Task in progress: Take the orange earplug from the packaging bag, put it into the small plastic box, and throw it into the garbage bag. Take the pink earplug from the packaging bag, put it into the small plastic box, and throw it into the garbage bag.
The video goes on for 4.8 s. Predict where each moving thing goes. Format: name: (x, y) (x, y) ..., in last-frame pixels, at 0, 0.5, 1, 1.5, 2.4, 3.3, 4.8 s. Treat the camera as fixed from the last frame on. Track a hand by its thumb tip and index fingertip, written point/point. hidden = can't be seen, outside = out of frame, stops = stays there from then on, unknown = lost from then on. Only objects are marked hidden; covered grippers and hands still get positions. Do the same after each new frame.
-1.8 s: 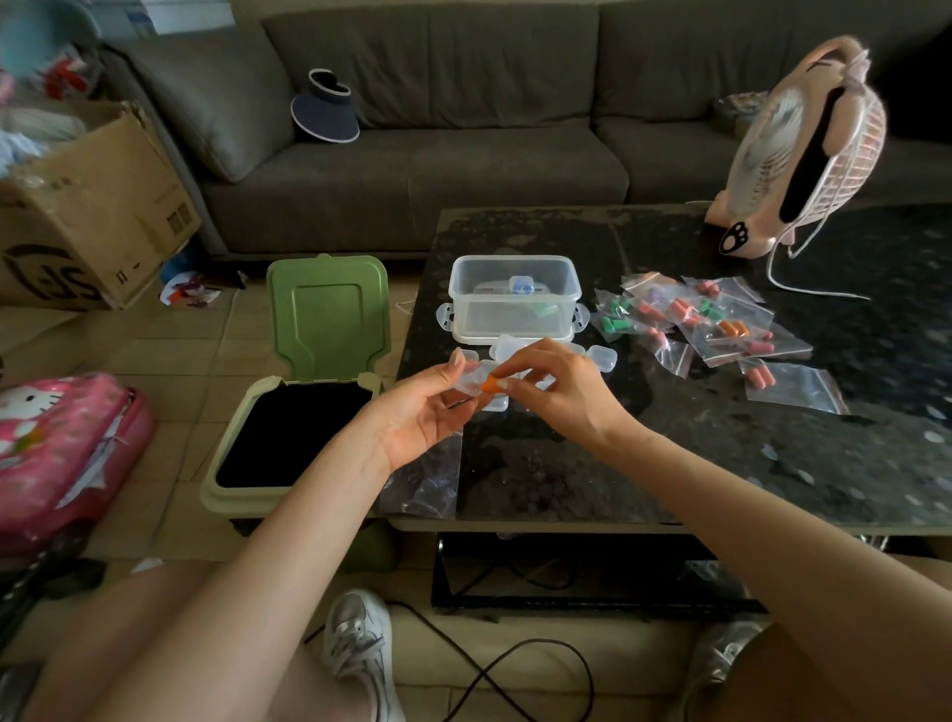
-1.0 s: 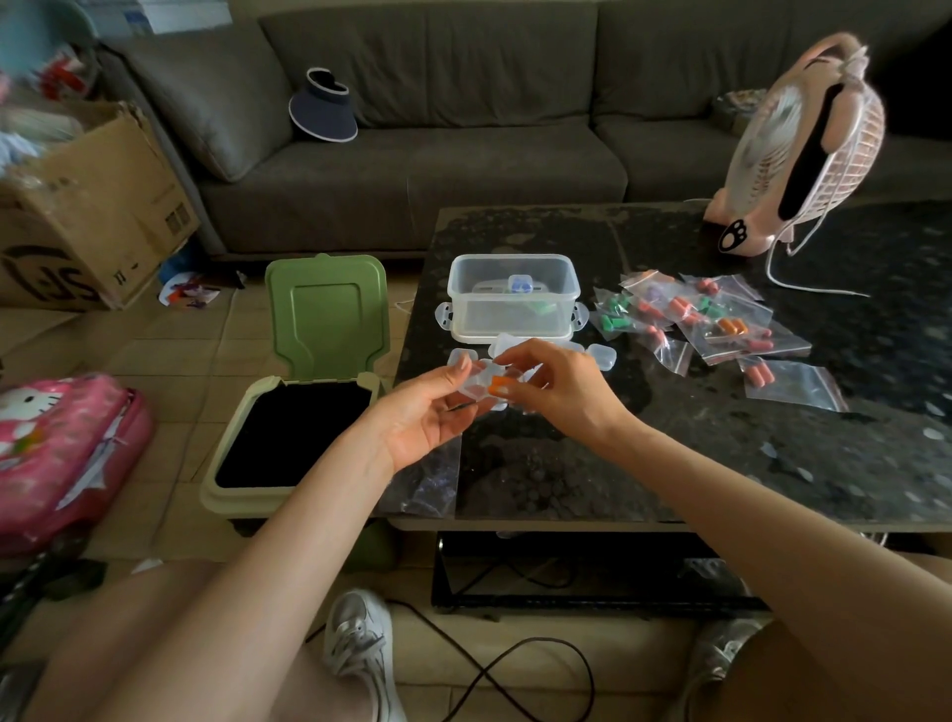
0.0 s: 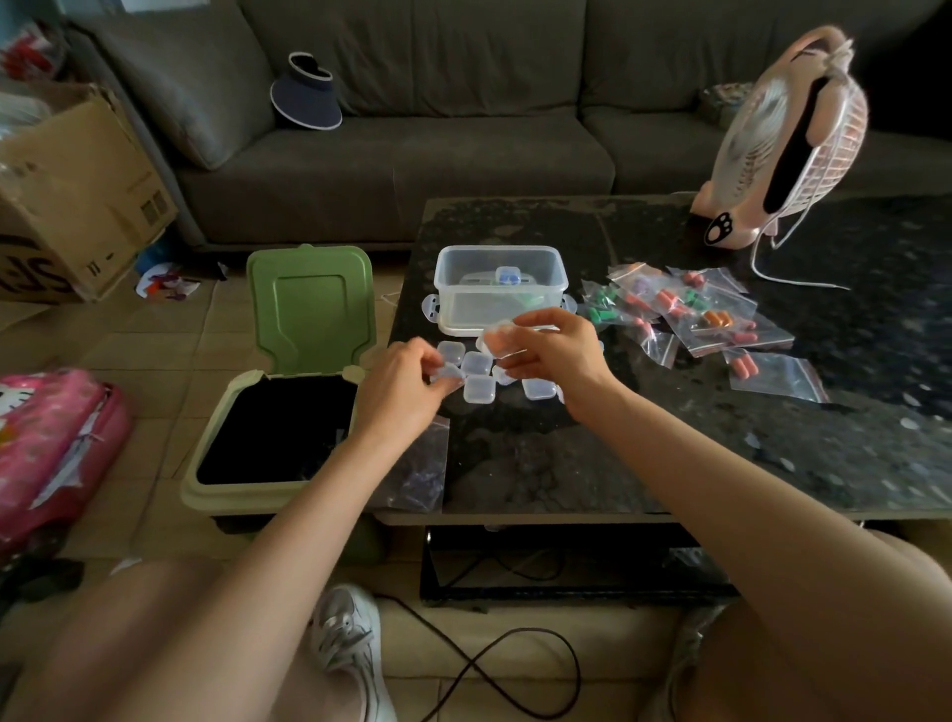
orange earplugs: (497, 341) (485, 280) (460, 298) stops
small clear plastic box: (498, 339) (485, 280) (460, 296) stops
empty clear zip bag: (416, 470) (412, 466) (345, 408) (294, 407) hidden hidden hidden
clear zip bag for pink earplugs: (656, 342) (656, 342) (656, 342) (656, 342) hidden (567, 407) (543, 404)
left hand: (463, 373)/(441, 361) (441, 433)/(412, 390) (345, 364)/(336, 364) (267, 380)/(262, 385) (526, 344)/(522, 334) (570, 374)/(548, 329) (549, 352)/(520, 360)
right hand: (499, 330)/(513, 324) (512, 288)/(512, 273) (497, 342)/(491, 337) (497, 350)/(488, 347) (623, 338)/(612, 329) (568, 368)/(561, 335) (554, 372)/(550, 365)

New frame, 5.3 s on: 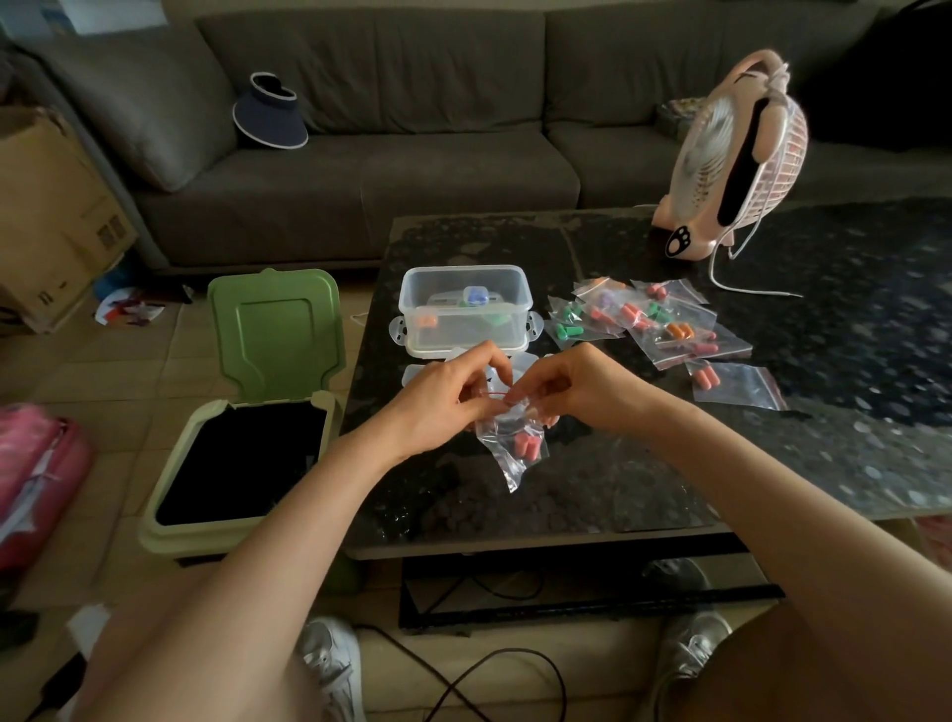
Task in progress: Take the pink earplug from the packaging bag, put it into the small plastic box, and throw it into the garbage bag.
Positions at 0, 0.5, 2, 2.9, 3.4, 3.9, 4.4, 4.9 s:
clear zip bag for pink earplugs: (513, 442) (503, 455) (480, 450) (474, 427) (475, 429) (454, 399) (408, 409) (401, 438)
pink earplug: (522, 444) (508, 468) (486, 450) (456, 441) (453, 441) (450, 440) (440, 447) (440, 447)
pink earplug: (533, 448) (518, 475) (502, 457) (470, 445) (479, 451) stops
left hand: (509, 405)/(509, 383) (482, 426)/(478, 426) (437, 419)/(451, 421) (455, 435)/(459, 442) (456, 417)/(460, 438) (399, 365)/(450, 400) (399, 408)/(401, 422) (370, 399)/(360, 391)
right hand: (534, 409)/(506, 401) (521, 427)/(493, 412) (502, 518)/(510, 453) (513, 388)/(518, 392) (508, 378)/(518, 380) (506, 352)/(513, 357) (509, 417)/(493, 392) (499, 417)/(491, 380)

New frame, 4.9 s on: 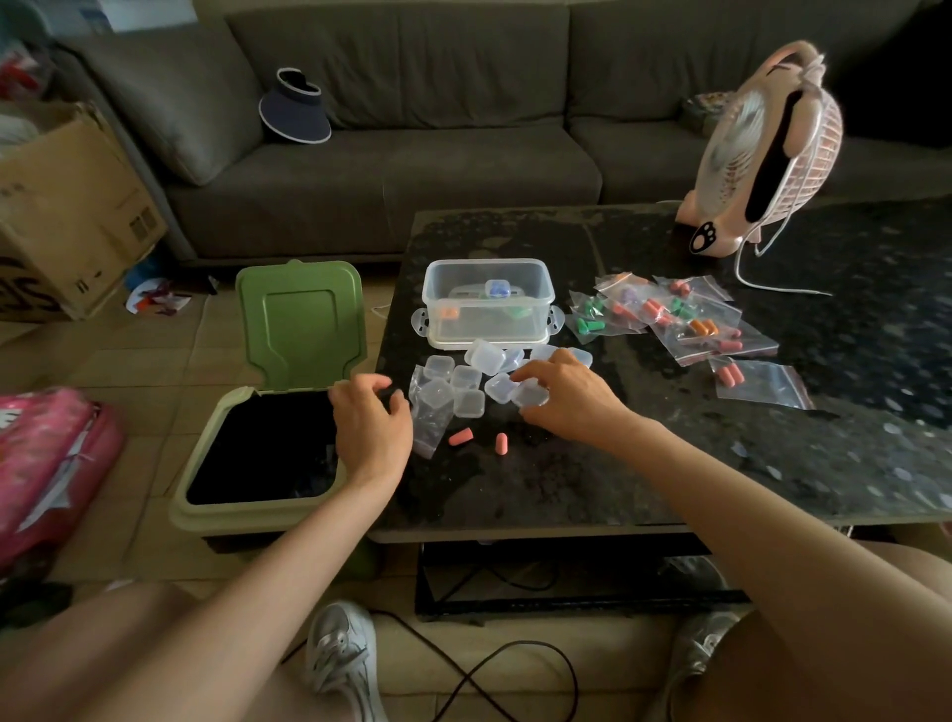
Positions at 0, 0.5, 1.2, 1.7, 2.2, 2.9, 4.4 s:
pink earplug: (461, 436) (461, 436) (461, 436) (461, 436) (461, 436) (475, 425) (499, 384)
pink earplug: (501, 444) (501, 444) (501, 444) (501, 444) (494, 442) (486, 422) (509, 390)
small clear plastic box: (530, 393) (482, 380) (481, 381) (474, 368) (429, 357) (426, 371) (494, 379)
left hand: (393, 388)/(384, 379) (511, 399)/(483, 357) (503, 399)/(486, 364) (486, 390)/(463, 361) (440, 366)/(418, 342) (444, 386)/(415, 357) (519, 399)/(488, 362)
right hand: (520, 409)/(512, 372) (486, 391)/(481, 364) (483, 376)/(479, 374) (492, 347)/(490, 343) (493, 446)/(488, 433) (470, 430)/(477, 422) (509, 351)/(515, 350)

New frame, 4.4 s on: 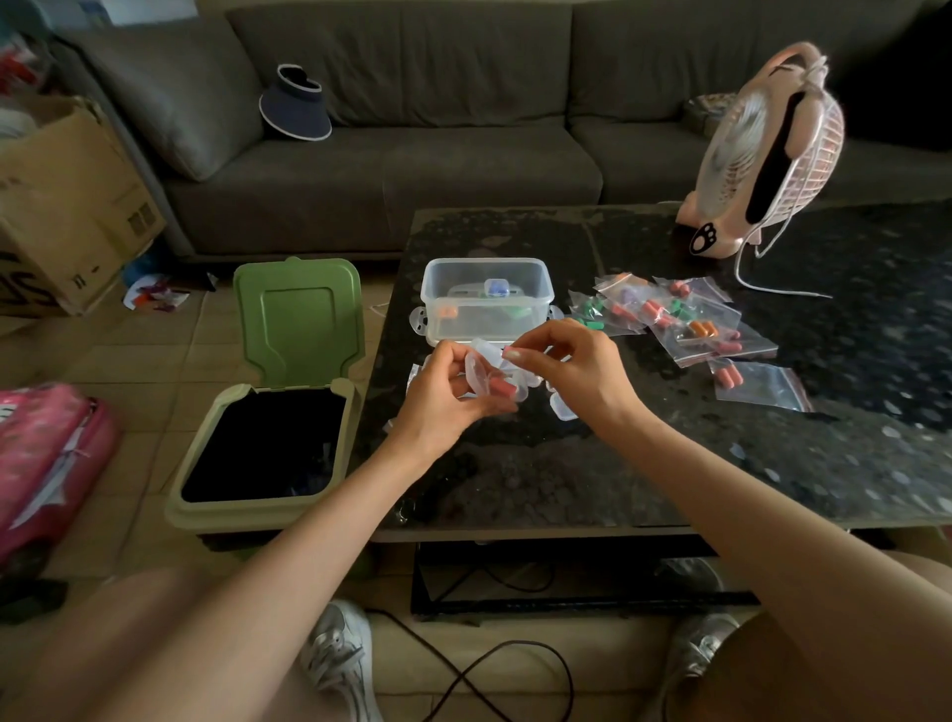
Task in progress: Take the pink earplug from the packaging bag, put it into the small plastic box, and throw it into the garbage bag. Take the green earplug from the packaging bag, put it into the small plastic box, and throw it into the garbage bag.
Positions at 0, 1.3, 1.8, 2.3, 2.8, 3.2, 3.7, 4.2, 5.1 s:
clear zip bag for pink earplugs: (424, 426) (424, 426) (424, 426) (424, 426) (424, 426) (418, 412) (301, 417) (302, 470) hidden
pink earplug: (497, 384) (495, 385) (500, 382) (510, 366) (507, 280) (473, 314) stops
pink earplug: (507, 390) (504, 395) (503, 391) (518, 372) (516, 284) (500, 299) (481, 316) stops
small clear plastic box: (492, 378) (491, 383) (496, 380) (512, 367) (512, 282) (476, 314) stops
left hand: (517, 398)/(487, 361) (511, 398)/(484, 363) (511, 398)/(483, 357) (495, 374)/(480, 347) (427, 373)/(405, 361) (423, 398)/(397, 387) (277, 410)/(287, 410) (284, 420)/(282, 426) (498, 346)/(496, 346)
right hand: (508, 351)/(514, 350) (492, 380)/(499, 372) (507, 368)/(504, 377) (515, 359)/(519, 348) (520, 264)/(517, 278) (488, 302)/(483, 300) (511, 361)/(505, 361) (554, 358)/(547, 356) (596, 367)/(592, 344)

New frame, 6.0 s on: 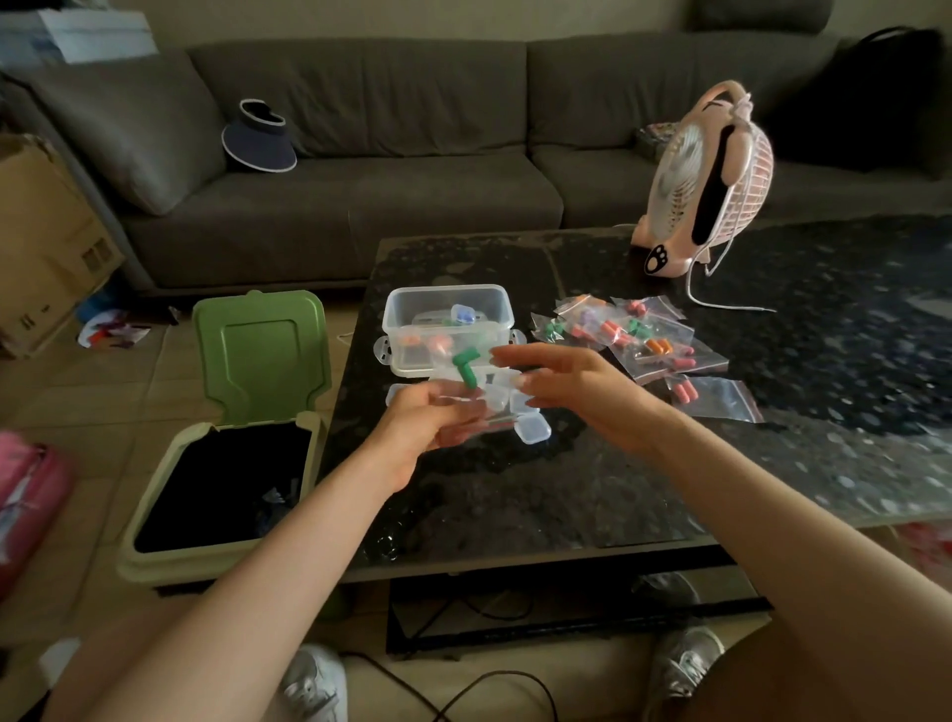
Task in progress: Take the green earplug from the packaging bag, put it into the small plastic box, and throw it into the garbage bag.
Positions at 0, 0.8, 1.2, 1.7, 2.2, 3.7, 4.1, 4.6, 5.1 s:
clear zip bag for green earplugs: (479, 387) (475, 440) (464, 441) (461, 460) (473, 475) (469, 443) (469, 436) (466, 444) (473, 426)
green earplug: (469, 375) (464, 459) (452, 463) (447, 481) (461, 503) (479, 451) (477, 426) (447, 480) (450, 481)
green earplug: (466, 357) (479, 453) (466, 456) (462, 471) (480, 485) (491, 447) (485, 418) (448, 462) (430, 470)
left hand: (485, 405)/(482, 392) (481, 395)/(484, 394) (475, 398)/(475, 404) (498, 414)/(457, 419) (510, 442)/(486, 413) (429, 427)/(432, 426) (443, 450)/(444, 458) (445, 442)/(446, 459) (440, 432)/(447, 454)
right hand: (516, 389)/(493, 361) (495, 401)/(497, 403) (489, 411)/(491, 390) (489, 439)/(482, 413) (501, 442)/(482, 431) (506, 476)/(496, 441) (503, 419)/(505, 419) (491, 421)/(497, 410) (501, 385)/(509, 386)

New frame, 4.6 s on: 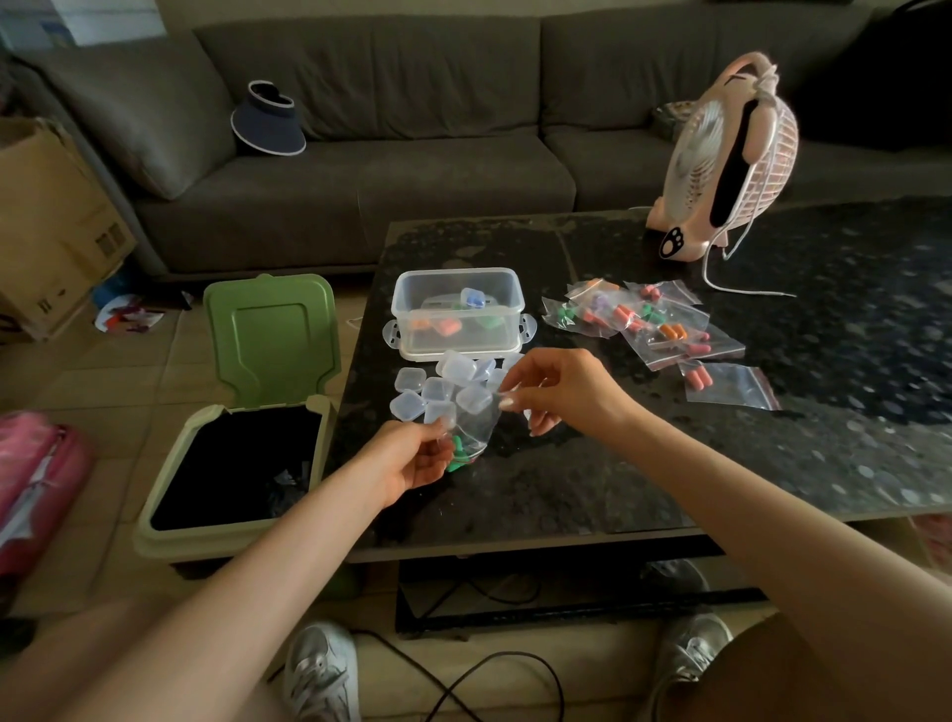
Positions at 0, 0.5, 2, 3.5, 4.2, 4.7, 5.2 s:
clear zip bag for green earplugs: (474, 427) (482, 408) (530, 472) stops
green earplug: (455, 463) (458, 464) (458, 464) (458, 464) (449, 452) (435, 418) (428, 440)
green earplug: (457, 445) (438, 452) (438, 452) (438, 452) (438, 452) (423, 410) (409, 437)
small clear plastic box: (542, 416) (542, 416) (537, 393) (457, 390) (392, 402) (398, 416) (418, 433)
left hand: (453, 426)/(455, 442) (448, 415)/(456, 438) (508, 471)/(538, 466) (472, 407)/(446, 378) (402, 408)/(377, 388) (408, 432)/(390, 402) (421, 449)/(414, 411)
right hand: (500, 404)/(506, 394) (510, 369)/(518, 370) (510, 385)/(525, 380) (471, 387)/(460, 385) (446, 454)/(453, 442) (441, 421)/(449, 413) (427, 444)/(438, 430)

